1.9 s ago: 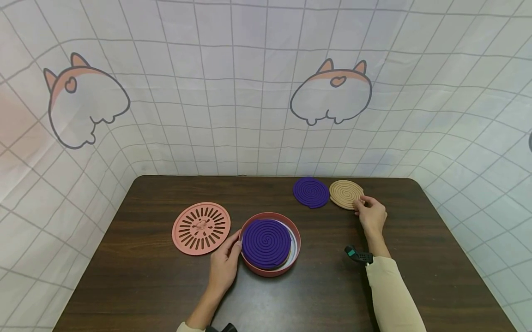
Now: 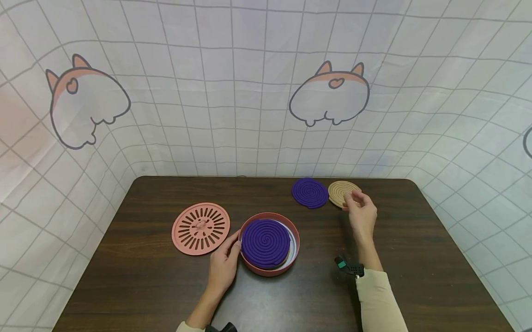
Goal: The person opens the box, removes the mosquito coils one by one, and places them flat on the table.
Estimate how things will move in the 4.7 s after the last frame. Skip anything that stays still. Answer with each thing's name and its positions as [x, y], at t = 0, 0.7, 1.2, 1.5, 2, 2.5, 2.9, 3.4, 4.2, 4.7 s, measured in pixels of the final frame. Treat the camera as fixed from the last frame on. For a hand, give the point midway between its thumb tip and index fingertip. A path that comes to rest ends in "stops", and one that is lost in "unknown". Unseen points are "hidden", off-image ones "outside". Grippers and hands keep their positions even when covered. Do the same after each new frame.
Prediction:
right hand: [344, 191] [341, 193] [336, 193] [332, 193] [327, 193] [321, 194] [316, 195] [309, 196] [297, 203] [291, 207]

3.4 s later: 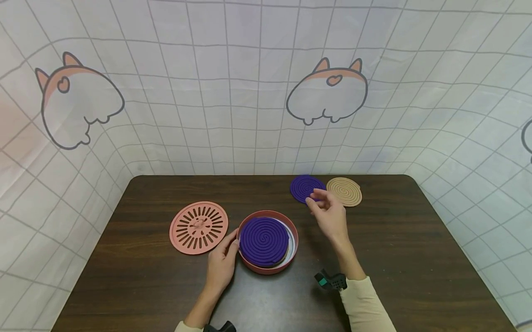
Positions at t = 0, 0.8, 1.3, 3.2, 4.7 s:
right hand: [308, 194] [295, 201] [289, 204] [277, 219] [274, 222]

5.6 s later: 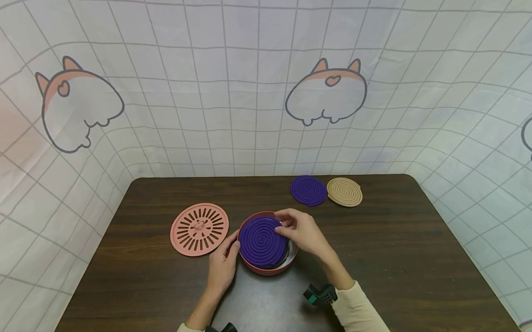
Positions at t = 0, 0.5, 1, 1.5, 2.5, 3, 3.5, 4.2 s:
right hand: [274, 221] [274, 223] [273, 227] [275, 232] [276, 230] stops

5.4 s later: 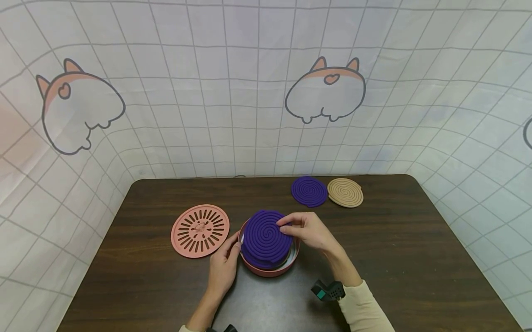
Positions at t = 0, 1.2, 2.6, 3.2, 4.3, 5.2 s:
purple spiral mosquito coil: [268, 236] [286, 220] [298, 213] [299, 213] [298, 213] [303, 209]
right hand: [278, 225] [296, 213] [308, 207] [308, 207] [307, 207] [314, 203]

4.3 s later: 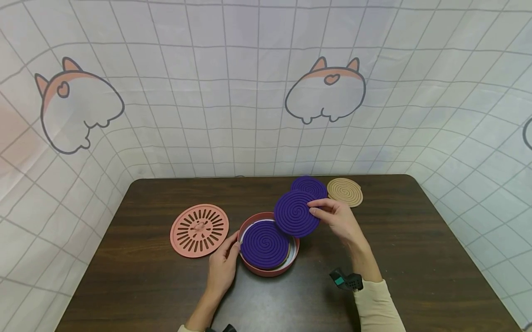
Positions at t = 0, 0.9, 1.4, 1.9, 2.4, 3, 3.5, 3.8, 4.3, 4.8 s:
purple spiral mosquito coil: [298, 213] [303, 209] [313, 200] [330, 191] [347, 184] [365, 179] [373, 181] [378, 184] [382, 185] [383, 186]
right hand: [306, 207] [314, 203] [323, 197] [338, 190] [355, 184] [370, 181] [377, 184] [382, 186] stops

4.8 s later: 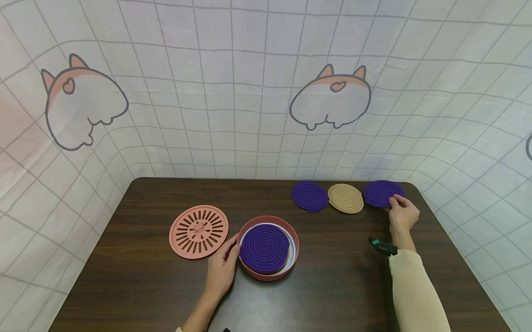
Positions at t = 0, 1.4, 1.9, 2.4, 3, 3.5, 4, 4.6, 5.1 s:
right hand: [385, 195] [384, 199] [384, 190] [374, 184] [362, 184] [352, 188] [344, 191] [336, 194] [326, 196]

